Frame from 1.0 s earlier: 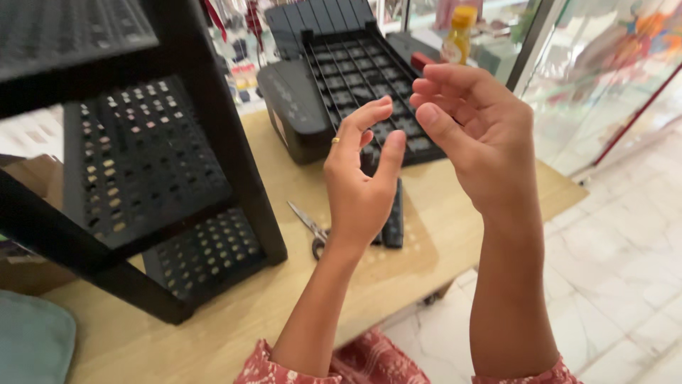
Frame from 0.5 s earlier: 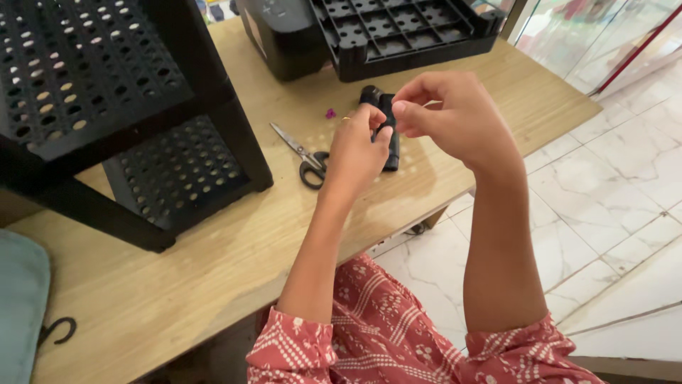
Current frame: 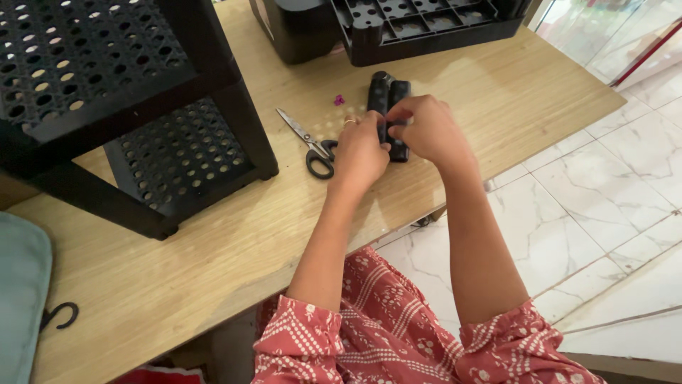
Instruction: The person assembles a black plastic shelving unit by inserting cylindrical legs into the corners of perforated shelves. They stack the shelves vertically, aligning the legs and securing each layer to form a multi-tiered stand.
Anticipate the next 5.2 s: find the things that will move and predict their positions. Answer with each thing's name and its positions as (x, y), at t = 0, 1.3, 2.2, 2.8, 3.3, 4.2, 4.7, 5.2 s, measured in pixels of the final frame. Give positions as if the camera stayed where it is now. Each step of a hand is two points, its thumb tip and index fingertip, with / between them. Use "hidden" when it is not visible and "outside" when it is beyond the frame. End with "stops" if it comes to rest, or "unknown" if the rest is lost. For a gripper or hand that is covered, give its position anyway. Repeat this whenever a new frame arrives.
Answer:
black plastic shelving unit: (91, 64) (91, 64) outside outside outside outside outside outside
left hand: (386, 147)/(380, 119) (71, 120)/outside outside (99, 144)/outside (163, 107)/(101, 108) (102, 149)/(5, 149) (46, 166)/outside outside
right hand: (394, 133)/(391, 118) (223, 51)/(218, 23) (109, 101)/(106, 77) (161, 80)/(158, 54) (164, 17)/(176, 37) outside outside outside

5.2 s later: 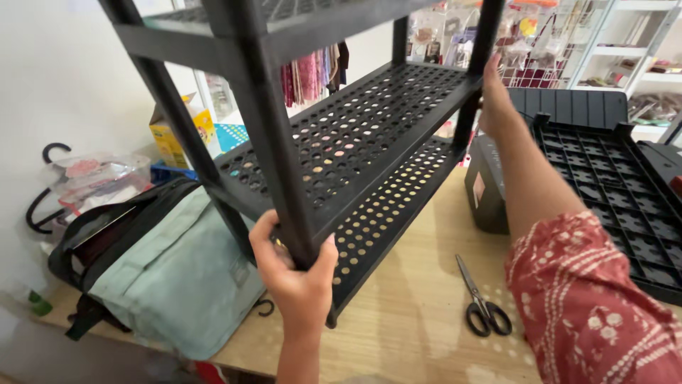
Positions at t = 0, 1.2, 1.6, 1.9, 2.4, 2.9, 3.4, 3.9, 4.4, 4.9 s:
black plastic shelving unit: (352, 128) (415, 68) (424, 72) (441, 60) (433, 75) (431, 90) (427, 94) (426, 95) (428, 97) (419, 94)
left hand: (331, 239)/(283, 213) (229, 111)/(244, 94) (240, 92)/(255, 97) (248, 84)/(264, 91) (243, 97)/(257, 104) (250, 110)/(263, 116) (246, 117)/(259, 120) (249, 120)/(261, 122) stops
right hand: (494, 60)/(475, 66) (643, 5)/(605, 29) (646, 19)/(619, 48) (674, 19)/(655, 40) (646, 42)/(633, 57) (633, 58)/(623, 71) (631, 66)/(620, 76) (628, 64)/(617, 76) (629, 64)/(613, 77) (566, 71)/(616, 63)

